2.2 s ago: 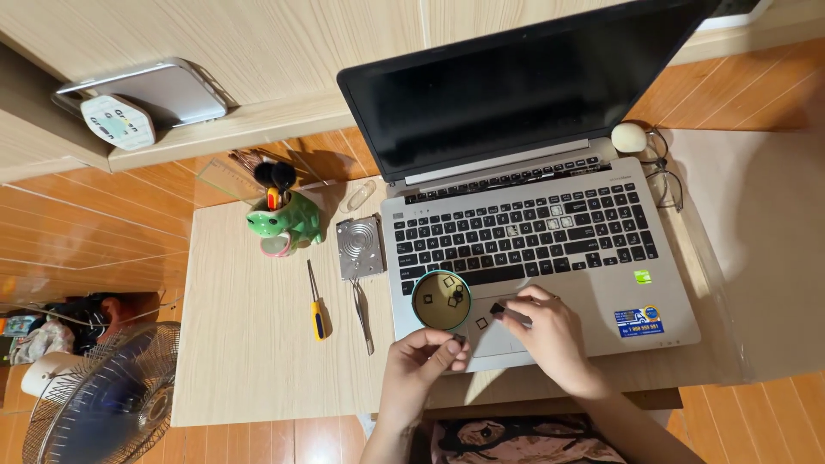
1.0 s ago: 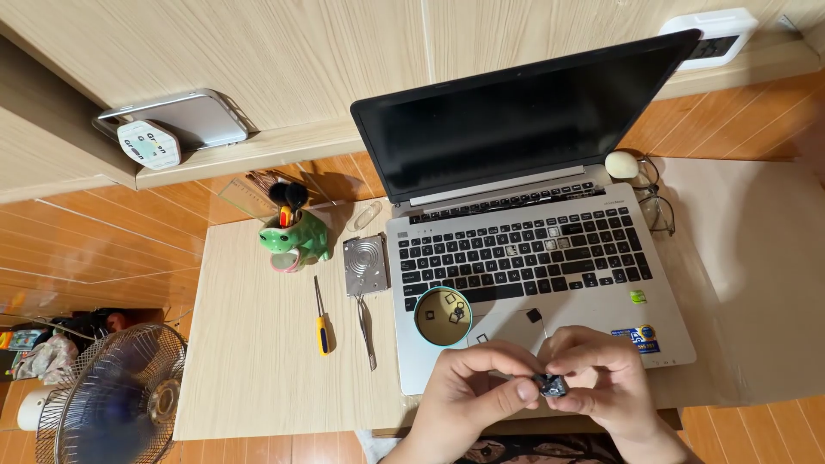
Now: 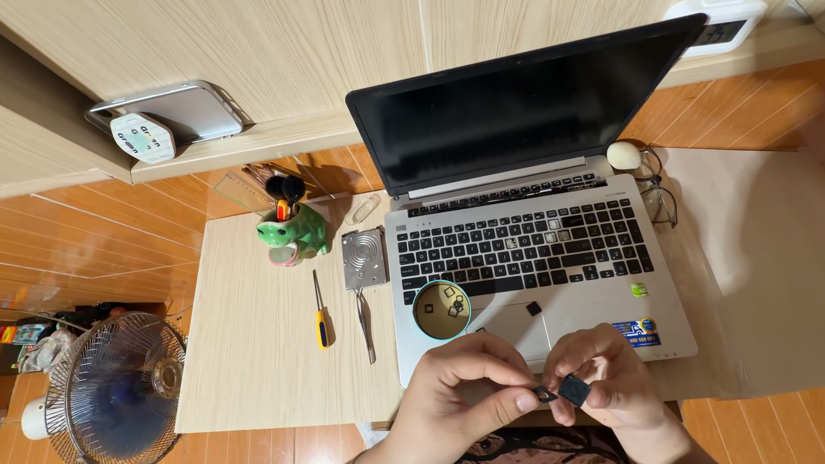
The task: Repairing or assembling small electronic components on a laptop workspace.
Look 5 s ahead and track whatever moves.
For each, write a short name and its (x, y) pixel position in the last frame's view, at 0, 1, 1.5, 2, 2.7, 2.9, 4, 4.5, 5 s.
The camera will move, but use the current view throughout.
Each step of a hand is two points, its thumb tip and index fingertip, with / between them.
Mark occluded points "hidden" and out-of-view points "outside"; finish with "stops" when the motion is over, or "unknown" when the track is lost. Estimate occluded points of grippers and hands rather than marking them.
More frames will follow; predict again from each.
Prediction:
black keycap: (574, 389) (564, 394) (563, 393) (561, 395) (563, 400) (562, 399) (568, 372) (566, 371) (556, 368)
small black plastic key hinge: (544, 393) (561, 396) (561, 393) (558, 393) (557, 397) (557, 396) hidden hidden hidden
left hand: (527, 399)/(530, 389) (551, 405)/(546, 396) (555, 404)/(539, 395) (546, 409)/(530, 393) (548, 413)/(529, 392) (547, 413)/(528, 392) (554, 385)/(557, 373) (552, 382)/(553, 376) (537, 371)/(541, 362)
right hand: (597, 397)/(566, 369) (590, 387)/(566, 372) (585, 385)/(564, 376) (585, 387)/(564, 373) (586, 404)/(561, 397) (585, 409)/(563, 390) (584, 387)/(588, 367) (580, 385)/(582, 367) (595, 380)/(577, 361)

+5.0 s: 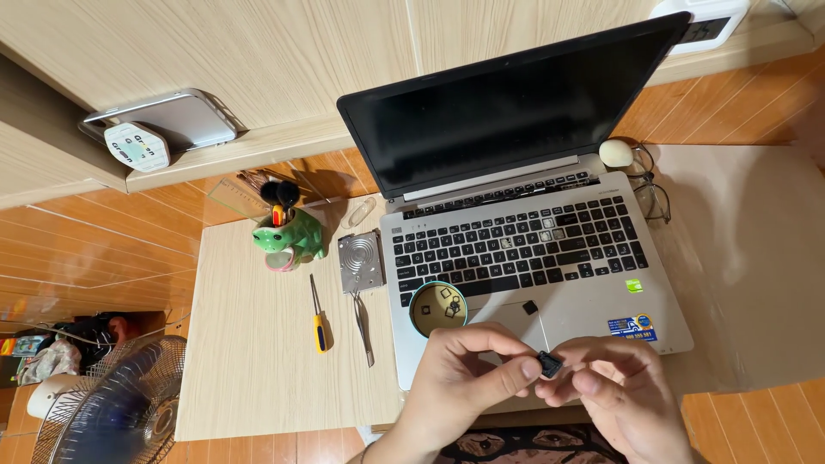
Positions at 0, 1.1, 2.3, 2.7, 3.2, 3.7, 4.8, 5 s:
black keycap: (549, 365) (564, 372) (560, 373) (558, 383) (557, 384) (561, 390) (562, 388) (556, 366)
left hand: (529, 367)/(533, 359) (553, 376)/(550, 372) (556, 381)/(557, 365) (552, 393)/(550, 377) (547, 392)/(544, 384) (545, 401)/(550, 380) (554, 407)/(547, 389) (545, 377)/(536, 370)
right hand: (588, 376)/(571, 357) (574, 376)/(577, 376) (564, 378)/(574, 378) (562, 387)/(571, 387) (559, 389)/(570, 381) (556, 396)/(570, 396) (559, 393)/(577, 394) (554, 373)/(575, 376)

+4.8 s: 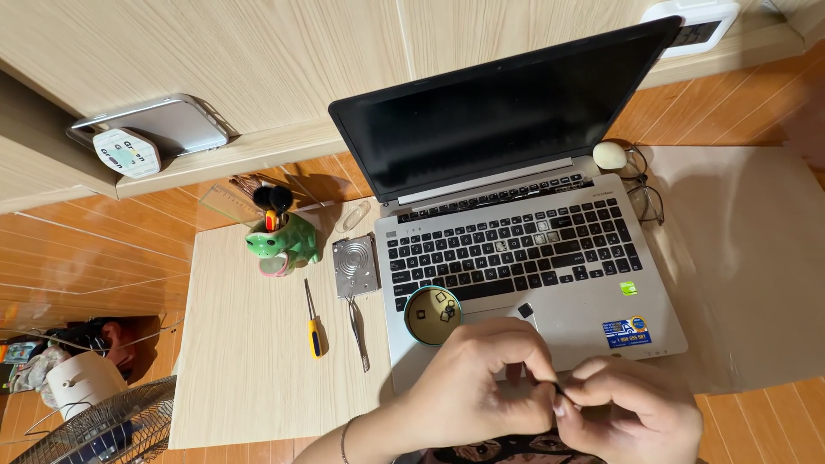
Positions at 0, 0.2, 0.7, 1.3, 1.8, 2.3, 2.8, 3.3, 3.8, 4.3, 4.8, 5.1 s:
black keycap: (558, 388) (552, 366) (540, 383) (528, 364) (532, 347) (533, 352) (544, 316) hidden hidden hidden hidden hidden
left hand: (550, 407)/(543, 389) (541, 377)/(532, 370) (526, 384)/(534, 363) (516, 367)/(516, 369) (510, 348)/(524, 347) (534, 356)/(531, 351) (541, 313)/(543, 310) (543, 212)/(545, 209) (546, 225)/(546, 223) (546, 223)/(549, 224) (523, 236)/(543, 227) (532, 256)/(546, 233)
right hand: (555, 393)/(573, 394) (551, 373)/(572, 376) (558, 368)/(562, 382) (542, 363)/(537, 361) (548, 347)/(540, 347) (538, 358)/(539, 355) (544, 328)/(542, 315) (582, 252)/(577, 237) (586, 252)/(570, 231) (585, 256)/(565, 233) (584, 256)/(564, 233) (577, 264)/(558, 239)

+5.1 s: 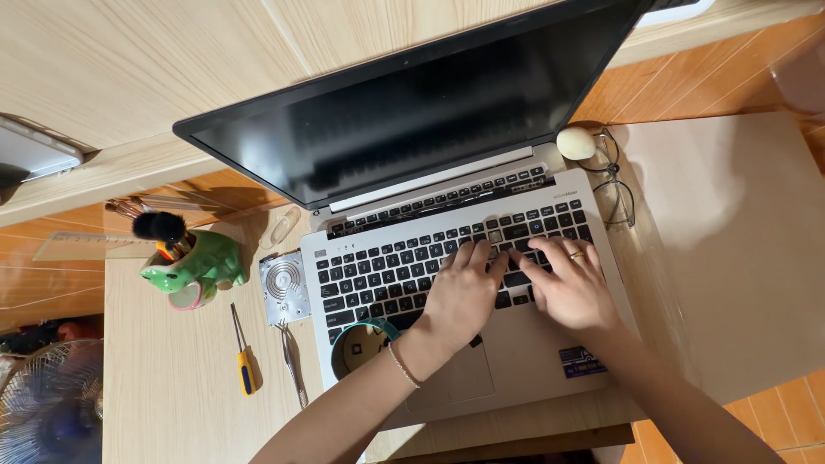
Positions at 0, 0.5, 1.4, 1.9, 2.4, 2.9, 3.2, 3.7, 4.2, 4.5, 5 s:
left hand: (487, 281)/(503, 252) (480, 274)/(508, 259) (487, 282)/(493, 261) (460, 276)/(501, 251) (400, 293)/(422, 245) (370, 329)/(383, 285) (356, 336)/(367, 303) (343, 342)/(356, 313) (342, 347)/(354, 319) (321, 369)/(335, 338) (322, 389)/(330, 357)
right hand: (540, 285)/(519, 257) (546, 275)/(520, 257) (532, 258)/(530, 252) (525, 258)/(522, 249) (521, 227)/(519, 229) (533, 281)/(521, 264) (516, 252)/(510, 241) (515, 246)/(516, 239) (521, 241)/(516, 248) (515, 249)/(514, 240) (496, 332)/(495, 312)

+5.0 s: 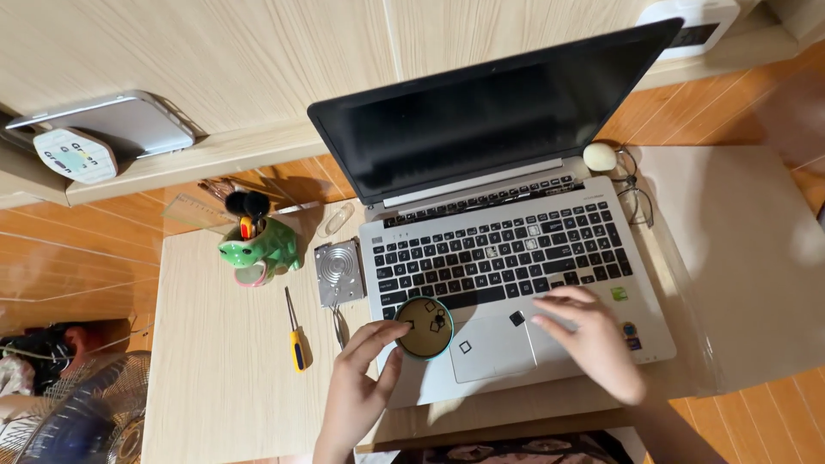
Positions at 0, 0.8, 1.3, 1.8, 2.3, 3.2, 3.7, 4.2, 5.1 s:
black keycap: (517, 318) (522, 326) (539, 362) (538, 361) (537, 381) (554, 398) (550, 397) (547, 401) (543, 408)
small black plastic key hinge: (465, 347) (465, 347) (465, 347) (489, 361) (527, 384) (535, 407) (542, 411) (539, 407) (534, 409)
left hand: (397, 356)/(406, 327) (463, 363)/(457, 342) (473, 359)/(464, 358) (477, 367)/(474, 362) (522, 396)/(517, 386) (523, 414)/(522, 400) (534, 417)/(522, 408) (534, 415)/(517, 414) (531, 418)/(512, 416)
right hand: (539, 316)/(538, 298) (529, 332)/(523, 315) (548, 371)/(538, 349) (552, 365)/(548, 358) (545, 385)/(537, 369) (565, 414)/(560, 384) (555, 418)/(561, 384) (549, 416)/(559, 393) (545, 422)/(552, 398)

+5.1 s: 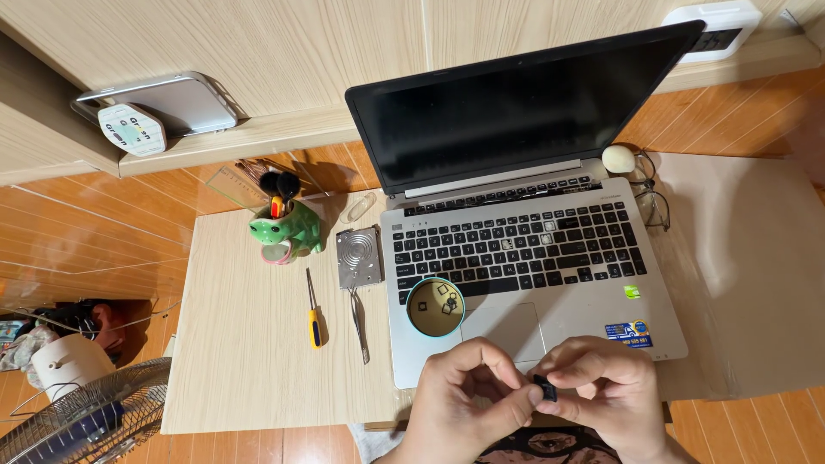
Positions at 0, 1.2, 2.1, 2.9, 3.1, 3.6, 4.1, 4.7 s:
black keycap: (545, 388) (540, 388) (532, 367) (532, 370) (530, 364) (533, 366) (539, 370) (566, 388)
left hand: (533, 394)/(514, 391) (531, 391)/(509, 392) (524, 373)/(519, 355) (526, 376)/(525, 366) (526, 374)/(525, 358) (518, 362)/(523, 360) (523, 366)/(526, 362) (538, 428)/(554, 401)
right hand: (547, 405)/(555, 381) (542, 404)/(549, 379) (543, 379)/(544, 344) (542, 384)/(546, 368) (542, 373)/(546, 364) (534, 381)/(534, 342) (537, 390)/(533, 353) (565, 413)/(566, 368)

